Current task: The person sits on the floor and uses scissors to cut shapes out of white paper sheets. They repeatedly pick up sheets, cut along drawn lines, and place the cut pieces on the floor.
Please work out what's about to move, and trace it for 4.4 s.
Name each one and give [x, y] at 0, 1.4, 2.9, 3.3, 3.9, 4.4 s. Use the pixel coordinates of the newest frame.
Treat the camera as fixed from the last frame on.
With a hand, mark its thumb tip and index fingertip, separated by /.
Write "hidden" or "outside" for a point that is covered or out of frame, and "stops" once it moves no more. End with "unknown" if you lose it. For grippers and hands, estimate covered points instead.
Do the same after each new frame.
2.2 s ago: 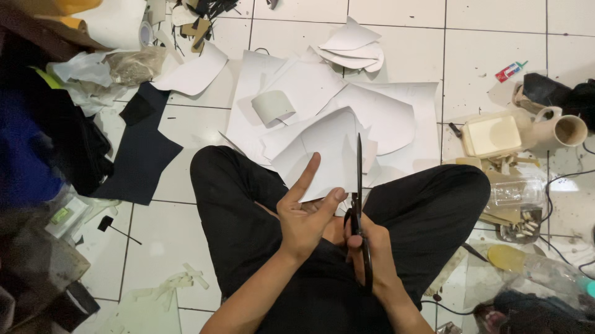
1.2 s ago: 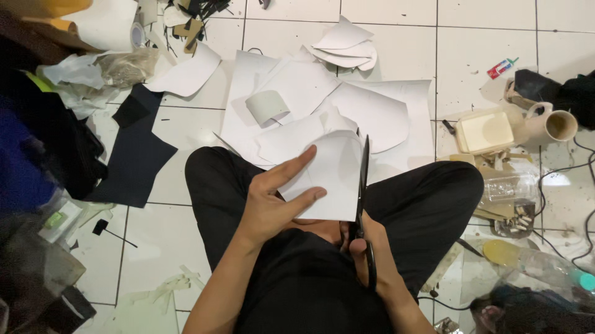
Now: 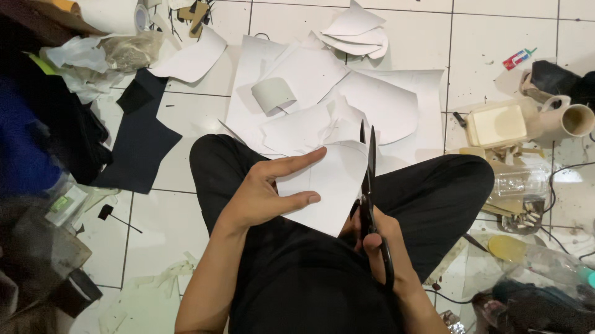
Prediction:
large black scissors: [367, 204] [349, 200] [354, 212] [391, 156] [371, 178] [346, 206]
small white paper piece: [327, 186] [292, 158] [295, 153] [323, 163] [296, 129] [310, 140]
left hand: [318, 199]/[320, 154] [328, 164]/[318, 151] [319, 176]/[308, 167] [316, 172]/[323, 179] [327, 162]/[306, 133] [333, 172]/[318, 143]
right hand: [377, 241]/[355, 234] [351, 235]/[339, 235] [360, 250]/[359, 255] [346, 196]/[356, 189] [362, 203]/[342, 195] [349, 247]/[323, 222]

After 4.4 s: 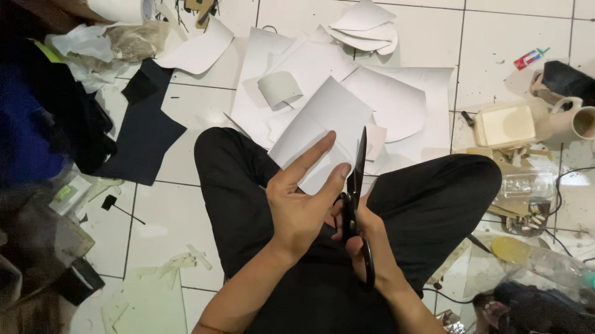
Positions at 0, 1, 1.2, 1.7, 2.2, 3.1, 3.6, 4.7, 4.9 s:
large black scissors: [354, 202] [358, 211] [357, 212] [355, 214] [358, 214] [385, 183] [394, 188] [402, 187] [402, 184]
small white paper piece: [321, 135] [331, 130] [330, 132] [332, 155] [339, 161] [330, 142] [371, 26] [364, 20] [364, 20]
long white paper sheet with drawn outlines: hidden hidden hidden hidden [294, 123] [294, 123] [294, 123] [304, 130] [314, 101]
left hand: [343, 168]/[329, 137] [342, 175]/[334, 129] [340, 176]/[329, 119] [341, 179]/[333, 127] [345, 180]/[332, 117] [327, 144]/[324, 129] [377, 67]/[371, 57] [349, 149]/[340, 146] [308, 112]/[289, 111]
right hand: [358, 243]/[330, 218] [365, 253]/[359, 247] [364, 254]/[359, 250] [354, 251]/[353, 250] [357, 249]/[354, 247] [380, 190]/[372, 214] [390, 192]/[379, 216] [405, 193]/[382, 210] [393, 194]/[381, 210]

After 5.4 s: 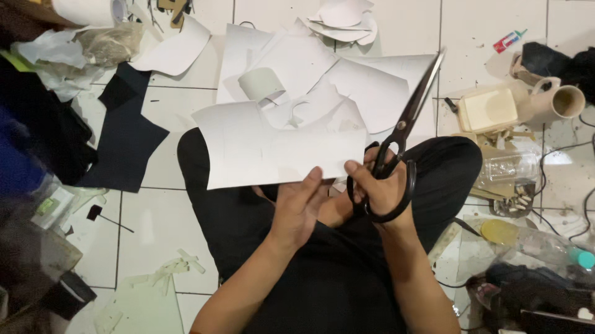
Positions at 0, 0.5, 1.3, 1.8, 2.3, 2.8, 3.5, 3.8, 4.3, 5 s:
large black scissors: [400, 135] [341, 200] [347, 195] [347, 196] [399, 159] [370, 193] [339, 207] [342, 208] [344, 209] [348, 212]
long white paper sheet with drawn outlines: [279, 148] [235, 152] [264, 153] [258, 155] [300, 140] [266, 90] [279, 93] [282, 92] [280, 88] [300, 95]
left hand: [322, 159]/[325, 144] [305, 140]/[290, 116] [320, 150]/[310, 129] [319, 150]/[312, 127] [334, 189]/[318, 135] [313, 158]/[303, 115] [317, 166]/[313, 118] [321, 167]/[317, 120] [322, 170]/[316, 119] [333, 188]/[329, 132]
right hand: [346, 162]/[361, 161] [339, 225]/[318, 204] [348, 232]/[336, 221] [342, 228]/[346, 233] [347, 192]/[359, 180] [364, 223]/[342, 206] [347, 242]/[327, 231] [347, 245]/[335, 240] [341, 247]/[340, 244] [346, 246]/[341, 242]

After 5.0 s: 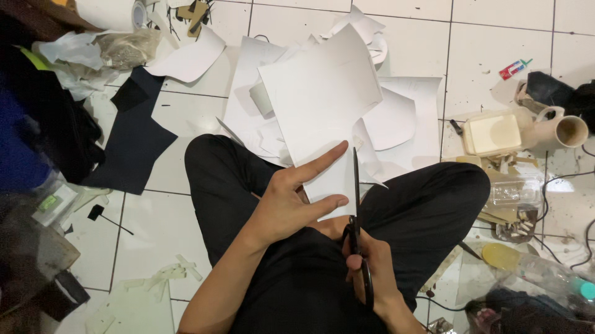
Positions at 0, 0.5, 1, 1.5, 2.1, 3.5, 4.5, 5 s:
large black scissors: [356, 226] [364, 222] [360, 224] [361, 224] [355, 241] [353, 251] [345, 203] [347, 205]
long white paper sheet with drawn outlines: [321, 111] [340, 131] [342, 134] [355, 152] [359, 174] [335, 206] [321, 149] [322, 174]
left hand: [343, 203]/[343, 148] [343, 186]/[333, 140] [341, 185]/[328, 133] [346, 188]/[338, 136] [337, 198]/[348, 141] [326, 228]/[368, 177] [349, 175]/[337, 155] [342, 173]/[328, 144]
right hand: [354, 262]/[346, 256] [348, 241]/[329, 224] [355, 255]/[352, 259] [369, 271]/[347, 258] [369, 283]/[349, 267] [372, 299]/[358, 287] [339, 226]/[328, 239] [352, 239]/[329, 243]

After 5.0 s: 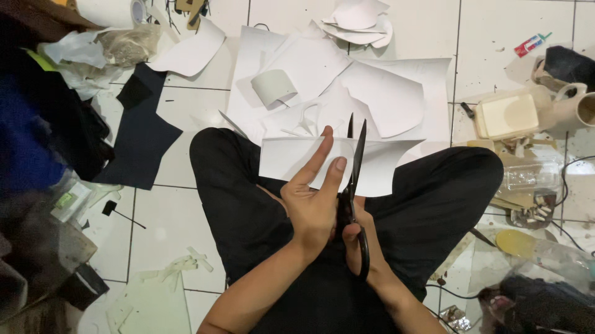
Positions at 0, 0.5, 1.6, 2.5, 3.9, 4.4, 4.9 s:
large black scissors: [350, 195] [351, 201] [351, 217] [358, 215] [394, 195] [395, 191] [390, 156]
long white paper sheet with drawn outlines: [321, 163] [302, 160] [280, 146] [299, 163] [365, 16] [348, 20] [348, 20]
left hand: [341, 162]/[326, 133] [336, 160]/[331, 135] [332, 168]/[330, 129] [342, 182]/[338, 133] [366, 48]/[357, 41] [330, 184]/[322, 159] [327, 154]/[327, 160]
right hand: [353, 229]/[333, 233] [356, 239]/[339, 238] [357, 255]/[351, 251] [357, 251]/[352, 249] [390, 196]/[379, 221] [389, 195]/[380, 220] [358, 169]/[360, 180]

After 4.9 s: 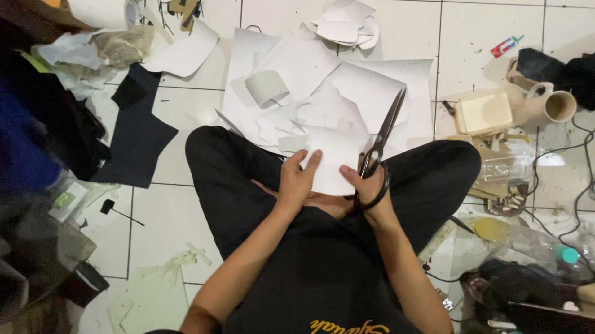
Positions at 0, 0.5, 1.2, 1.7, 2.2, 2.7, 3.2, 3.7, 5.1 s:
large black scissors: [377, 153] [380, 143] [345, 197] [349, 200] [349, 200] [350, 208] [351, 209] [357, 206] [351, 196]
white paper offcut with a rounded outline: [330, 160] [313, 145] [305, 113] [311, 116] [310, 119] [320, 146] [317, 149] [324, 165] [316, 181]
left hand: [319, 152]/[319, 158] [333, 180]/[328, 140] [332, 157]/[326, 122] [336, 160]/[330, 125] [335, 160]/[330, 125] [333, 170]/[325, 129] [331, 170]/[323, 129] [338, 189]/[329, 141] [315, 162]/[285, 197]
right hand: [348, 165]/[350, 175] [350, 157]/[355, 160] [353, 240]/[325, 211] [352, 238]/[346, 232] [348, 235]/[346, 233] [356, 246]/[337, 227] [349, 242]/[345, 237] [352, 236]/[329, 209] [350, 237]/[321, 194]

